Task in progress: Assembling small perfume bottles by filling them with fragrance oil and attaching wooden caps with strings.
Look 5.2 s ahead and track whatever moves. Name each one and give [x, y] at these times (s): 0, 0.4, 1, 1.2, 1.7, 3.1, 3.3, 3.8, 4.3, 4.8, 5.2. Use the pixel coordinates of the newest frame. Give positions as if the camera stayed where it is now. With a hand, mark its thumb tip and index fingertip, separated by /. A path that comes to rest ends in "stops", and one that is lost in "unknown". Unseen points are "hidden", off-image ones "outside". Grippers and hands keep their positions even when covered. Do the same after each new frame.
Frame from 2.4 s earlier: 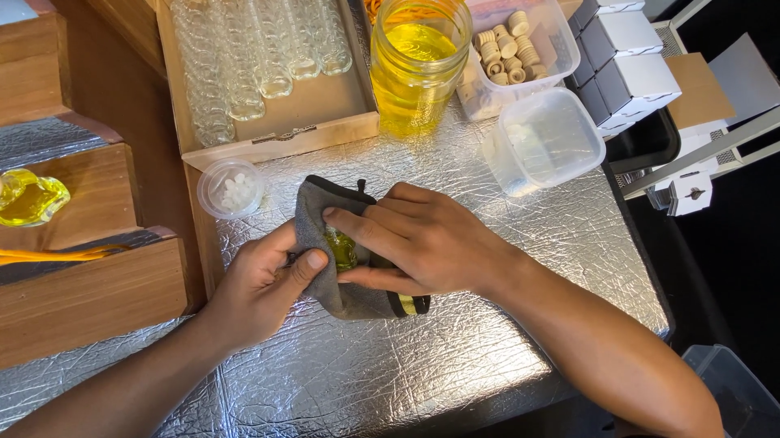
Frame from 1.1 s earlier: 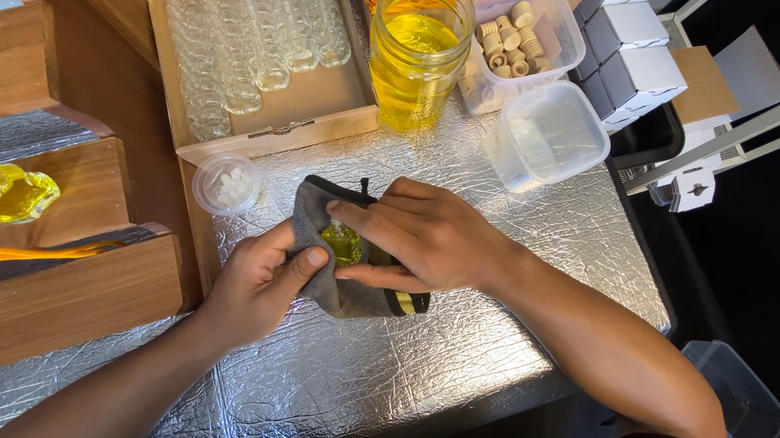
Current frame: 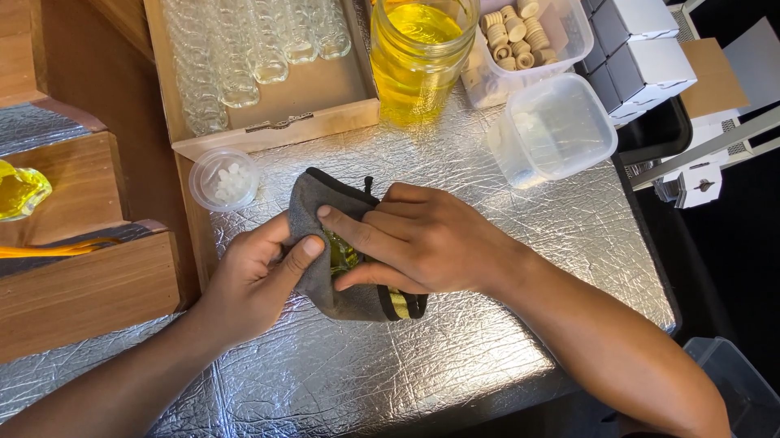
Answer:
small bottle of yellow oil: [342, 251] [341, 252] [346, 259] [340, 257] [337, 246] [344, 244] [346, 245] [347, 240] [363, 228] [384, 155] [347, 166]
left hand: [318, 246]/[342, 223] [318, 246]/[342, 217] [322, 252]/[344, 232] [315, 245]/[340, 225] [305, 238]/[325, 210] [315, 244]/[339, 219] [319, 248]/[339, 238] [309, 237]/[332, 222] [311, 248]/[333, 225] [313, 234]/[321, 200] [320, 240]/[326, 183]
right hand: [337, 284]/[325, 217] [341, 279]/[323, 222] [347, 279]/[333, 241] [343, 275]/[330, 235] [343, 270]/[358, 236] [351, 252]/[359, 239] [353, 253]/[358, 241] [358, 249]/[356, 233] [385, 232]/[377, 216] [394, 181]/[394, 148] [365, 193]/[361, 163]

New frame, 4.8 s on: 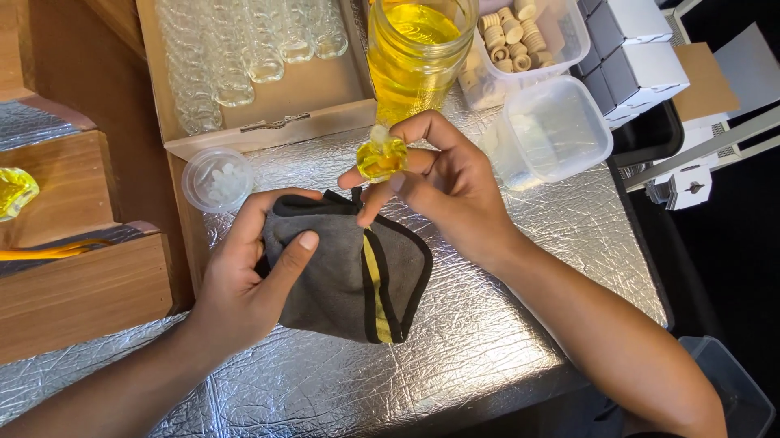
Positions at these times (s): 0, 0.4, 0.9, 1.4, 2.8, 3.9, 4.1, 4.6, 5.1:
grey cloth with black trim: [344, 268] [346, 270] [347, 274] [347, 271] [392, 301] [61, 434] hidden hidden hidden
small bottle of yellow oil: [381, 157] [344, 167] [357, 178] [360, 176] [364, 174] [359, 170] [357, 170] [361, 160] [359, 162]
left hand: [308, 237]/[316, 201] [316, 243]/[322, 184] [321, 244]/[330, 178] [322, 243]/[334, 196] [375, 337]/[421, 302] [69, 404]/[149, 344] [300, 363]/[325, 330] [395, 263]/[401, 272] [391, 264]/[406, 263]
right hand: [392, 183]/[392, 150] [362, 195]/[358, 165] [361, 203]/[356, 175] [369, 195]/[364, 170] [372, 183]/[367, 165] [376, 179]/[365, 159] [373, 182]/[365, 158] [379, 171]/[372, 150] [401, 150]/[415, 101]

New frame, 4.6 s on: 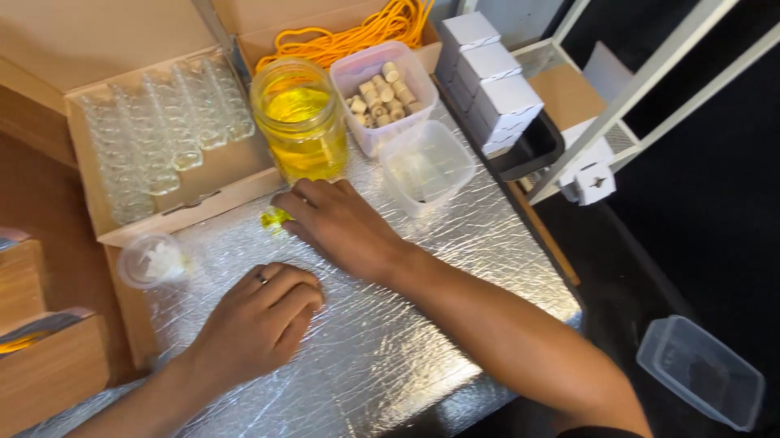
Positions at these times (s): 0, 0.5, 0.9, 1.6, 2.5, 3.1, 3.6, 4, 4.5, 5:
ribbed wooden cap: hidden hidden hidden hidden [319, 132] [305, 239] [302, 283] [300, 277] [317, 284] hidden
left hand: [308, 300]/[317, 307] [306, 302]/[321, 299] [304, 299]/[316, 300] [303, 302]/[313, 301] [305, 305]/[315, 302] [303, 299]/[314, 301] [306, 299]/[296, 276] [301, 293]/[303, 270] [311, 309]/[330, 291] [309, 316]/[326, 304]
right hand: [289, 224]/[278, 208] [271, 207]/[274, 169] [404, 53]/[405, 43] [362, 90]/[365, 76] [317, 125]/[311, 125] [304, 234]/[302, 245] [291, 281]/[315, 281] [295, 261]/[304, 263] [321, 221]/[318, 215] [330, 48]/[326, 57]

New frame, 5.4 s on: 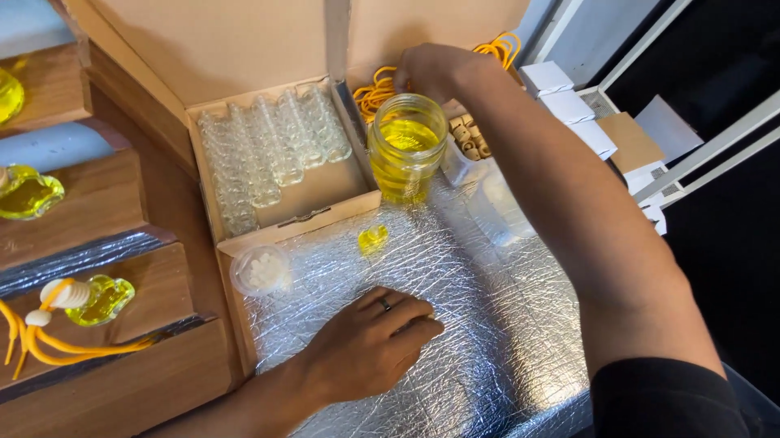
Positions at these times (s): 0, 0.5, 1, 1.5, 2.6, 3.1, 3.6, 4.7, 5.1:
ribbed wooden cap: hidden hidden hidden [408, 300] [404, 302] [406, 303] [379, 266] [394, 273] [398, 286]
orange cord: hidden [467, 61] [440, 314] [434, 352] [430, 370] [468, 344] [460, 333] [464, 341] [463, 342]
left hand: [426, 337]/[438, 328] [421, 343]/[431, 338] [421, 338]/[436, 334] [409, 315]/[405, 266] [407, 315]/[415, 281] [410, 321]/[397, 278] [375, 287]/[388, 258] [391, 291]/[396, 263] [402, 297]/[402, 274]
right hand: [425, 102]/[407, 103] [450, 56]/[453, 61] [478, 364]/[478, 365] [415, 289]/[417, 293] [409, 299]/[408, 273] [414, 288]/[411, 290] [431, 261]/[422, 246] [412, 278]/[412, 269] [402, 279]/[397, 269]

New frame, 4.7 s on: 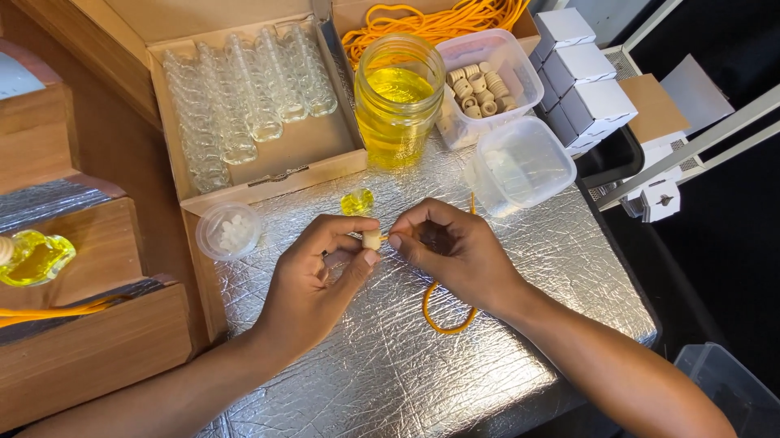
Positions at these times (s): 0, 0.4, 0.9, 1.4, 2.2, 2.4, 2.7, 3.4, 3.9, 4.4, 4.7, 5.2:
ribbed wooden cap: [372, 240] [376, 254] [377, 260] [377, 258] [380, 245] [380, 245] [381, 251] [388, 249] [390, 244] [394, 236] stops
orange cord: [445, 316] [443, 318] [442, 320] [442, 319] [441, 319] [441, 319] [438, 319] [430, 307] [430, 307] [424, 298] [420, 292] [418, 290]
left hand: [368, 259]/[375, 229] [380, 266]/[381, 241] [384, 270]/[383, 250] [384, 268]/[382, 246] [364, 252]/[371, 253] [360, 251]/[367, 253] [362, 256]/[366, 258] [357, 265]/[361, 263] [365, 256]/[377, 240] [367, 264]/[381, 232] [367, 271]/[385, 226] [364, 264]/[387, 228]
right hand: [393, 247]/[393, 236] [381, 246]/[376, 235] [376, 252]/[371, 239] [380, 249]/[373, 239] [394, 246]/[392, 231] [394, 245]/[389, 231] [377, 271]/[374, 233] [389, 263]/[383, 236] [391, 258]/[384, 232] [395, 246]/[388, 222] stops

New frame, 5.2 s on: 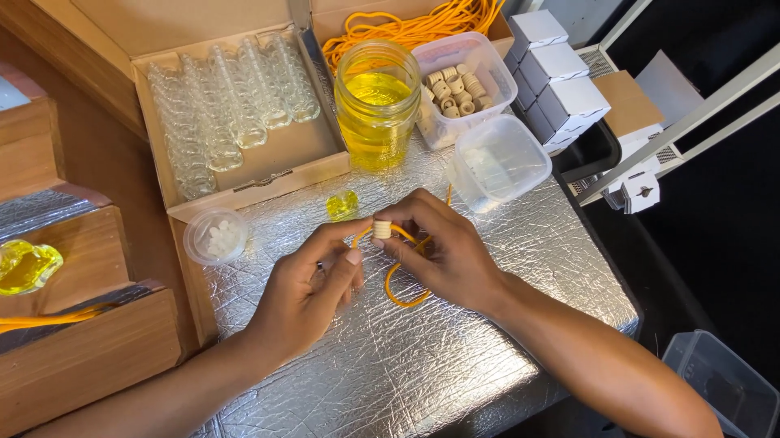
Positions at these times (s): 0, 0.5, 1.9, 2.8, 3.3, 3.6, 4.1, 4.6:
ribbed wooden cap: [381, 229] [370, 261] [348, 237] [360, 240] [364, 239] [366, 237] [360, 235] [350, 234]
orange cord: [405, 286] [400, 290] [356, 283] [356, 289] [356, 287] [355, 292] [355, 284] [357, 281]
left hand: [352, 263]/[373, 228] [364, 261]/[370, 259] [343, 245]/[349, 241] [348, 249]/[358, 236] [350, 248]/[352, 241] [348, 249]/[355, 239] [346, 246]/[350, 236] [330, 234]/[345, 243]
right hand: [382, 243]/[379, 221] [371, 275]/[363, 252] [389, 298]/[383, 287] [366, 250]/[355, 231] [362, 253]/[356, 235] [362, 250]/[356, 237] [363, 245]/[355, 234] [362, 250]/[351, 229]

